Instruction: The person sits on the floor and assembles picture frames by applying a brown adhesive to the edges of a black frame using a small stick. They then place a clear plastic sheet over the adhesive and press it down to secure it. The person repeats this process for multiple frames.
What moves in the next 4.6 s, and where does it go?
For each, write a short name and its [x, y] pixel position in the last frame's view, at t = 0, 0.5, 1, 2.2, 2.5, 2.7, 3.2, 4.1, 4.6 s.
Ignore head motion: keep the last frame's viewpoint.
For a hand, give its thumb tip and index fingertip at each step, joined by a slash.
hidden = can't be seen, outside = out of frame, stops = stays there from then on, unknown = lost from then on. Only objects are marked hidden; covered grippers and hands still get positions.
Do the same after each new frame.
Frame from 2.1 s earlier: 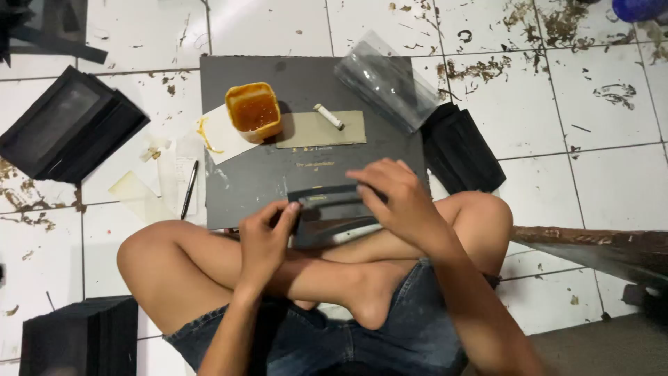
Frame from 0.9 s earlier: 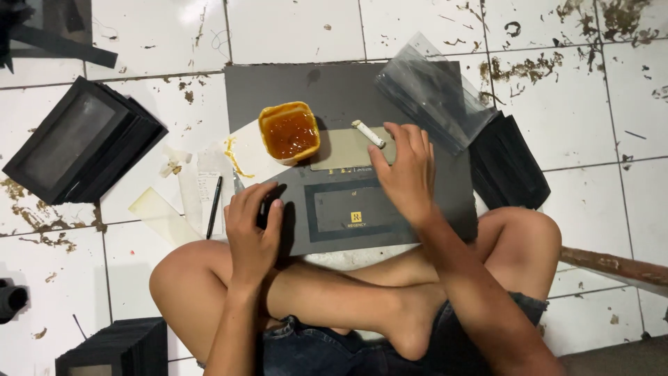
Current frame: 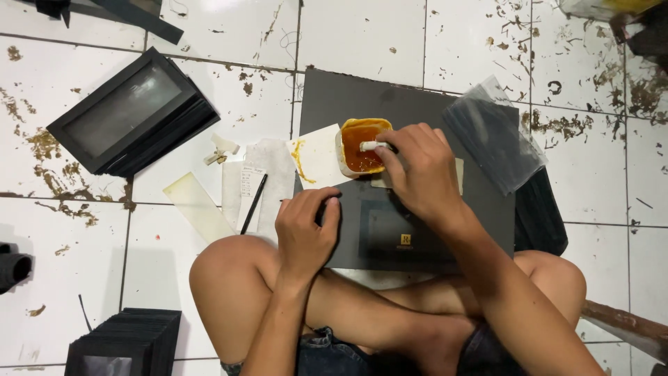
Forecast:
small white glue applicator stick: [376, 146] [392, 155] [445, 210] [446, 208] [429, 206] [422, 206] [454, 190] [366, 151] [409, 188]
left hand: [335, 198]/[340, 192] [334, 199]/[341, 196] [344, 205]/[347, 200] [368, 238]/[367, 207] [365, 238]/[364, 208] [365, 239]/[363, 206] [365, 238]/[363, 207] [365, 234]/[362, 209] [362, 226]/[363, 204]
right hand: [376, 147]/[376, 137] [411, 141]/[405, 148] [456, 194]/[445, 201] [451, 205]/[450, 205] [435, 201]/[433, 204] [426, 202]/[425, 203] [480, 185]/[474, 181] [369, 141]/[375, 140] [431, 176]/[422, 179]

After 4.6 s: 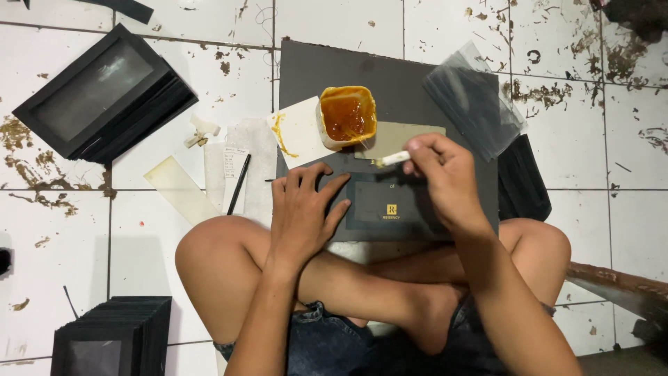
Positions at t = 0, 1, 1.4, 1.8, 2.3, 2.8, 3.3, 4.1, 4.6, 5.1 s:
small white glue applicator stick: [392, 159] [391, 175] [366, 174] [356, 177] [349, 184] [349, 230] [369, 130] [366, 185] [355, 196] [367, 227]
left hand: [347, 201]/[347, 178] [349, 206]/[348, 177] [347, 210]/[339, 166] [340, 190]/[330, 162] [341, 173]/[330, 164] [339, 173]/[330, 164] [341, 173]/[337, 166] stops
right hand: [413, 146]/[405, 149] [400, 168]/[398, 170] [371, 168]/[370, 168] [359, 174]/[359, 173] [350, 178]/[353, 180] [350, 219]/[352, 225] [376, 128]/[379, 125] [378, 174]/[375, 178] [361, 190]/[363, 190] [380, 220]/[379, 221]

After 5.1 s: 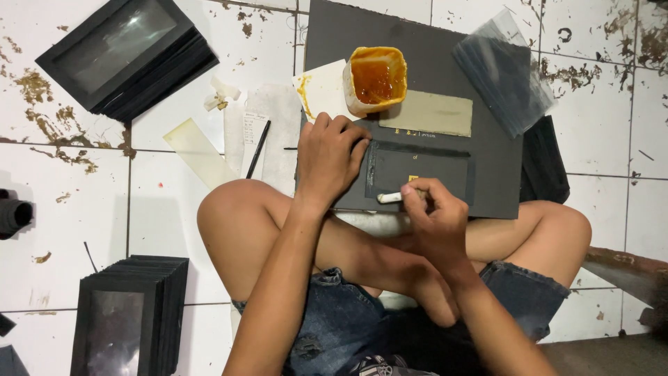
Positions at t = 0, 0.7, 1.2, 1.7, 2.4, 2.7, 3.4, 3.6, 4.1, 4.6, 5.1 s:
small white glue applicator stick: [394, 197] [390, 194] [399, 197] [420, 196] [439, 90] [390, 73] [426, 140] [457, 182] [429, 205] [450, 203] [465, 203]
left hand: [366, 141]/[366, 138] [368, 188]/[366, 157] [367, 188]/[363, 158] [367, 189]/[362, 159] [370, 188]/[372, 158] [370, 190]/[373, 160] [372, 195]/[374, 163] [371, 199]/[373, 164] [372, 193]/[374, 162] stops
right hand: [407, 191]/[406, 192] [390, 201]/[386, 192] [401, 204]/[397, 198] [420, 203]/[416, 195] [443, 94]/[442, 86] [386, 74]/[391, 71] [447, 127]/[437, 130] [477, 177]/[470, 171] [423, 207]/[429, 198] [440, 202]/[445, 197] [460, 201]/[464, 197]

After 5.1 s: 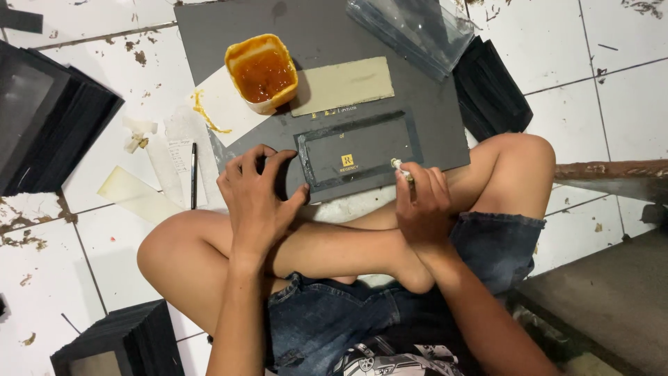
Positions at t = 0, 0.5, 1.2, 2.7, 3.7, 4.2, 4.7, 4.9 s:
small white glue applicator stick: [403, 171] [444, 150] [337, 85] [391, 170] [393, 169] [407, 158] [423, 151] [431, 152]
right hand: [397, 170]/[399, 165] [448, 157]/[452, 151] [349, 94]/[351, 78] [390, 177]/[398, 168] [393, 174]/[394, 170] [408, 165]/[405, 162] [428, 156]/[422, 157] [436, 159]/[427, 160]

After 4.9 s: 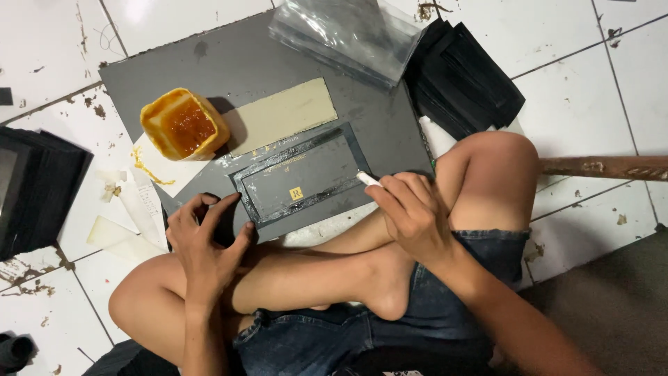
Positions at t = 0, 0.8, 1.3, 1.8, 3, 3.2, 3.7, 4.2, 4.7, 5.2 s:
small white glue applicator stick: [369, 181] [407, 164] [298, 131] [183, 125] [369, 135] [367, 137] [357, 132] [349, 138] [368, 180] [369, 181]
left hand: [255, 222]/[238, 195] [255, 222]/[241, 199] [251, 221]/[238, 207] [245, 223]/[236, 215] [245, 222]/[244, 222] [228, 229]/[238, 223] [330, 119]/[321, 115] [343, 123]/[334, 112] [345, 120]/[332, 103] [346, 118]/[336, 107]
right hand: [373, 189]/[368, 188] [411, 167]/[411, 158] [305, 129]/[305, 119] [165, 128]/[167, 119] [385, 124]/[384, 125] [384, 123]/[382, 122] [358, 128]/[362, 124] [347, 135]/[347, 131] [367, 172]/[367, 170] [376, 179]/[378, 175]

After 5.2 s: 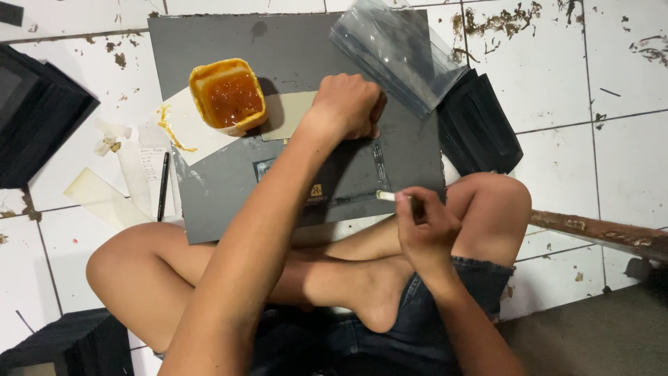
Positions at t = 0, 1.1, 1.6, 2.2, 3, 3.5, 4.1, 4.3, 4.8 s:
black rectangular frame: [324, 178] [356, 202] [322, 180] stops
small white glue applicator stick: [391, 196] [414, 185] [435, 187] [389, 154] [364, 116] [330, 93] stops
clear plastic sheet: [399, 54] [399, 54] [399, 54] [399, 54] [399, 54] [399, 54] [381, 49] stops
left hand: [376, 134]/[368, 121] [308, 249]/[303, 241] [253, 202]/[254, 199] [237, 205]/[241, 191] [222, 210]/[212, 183] [255, 207]/[254, 190] [448, 96]/[445, 72] [447, 93]/[438, 75] [446, 92]/[435, 77]
right hand: [399, 196]/[403, 193] [434, 184]/[431, 186] [454, 190]/[455, 189] [402, 163]/[407, 161] [371, 135]/[379, 114] [439, 95]/[441, 86] [457, 92]/[456, 76] [459, 91]/[457, 75] [455, 86]/[452, 73]

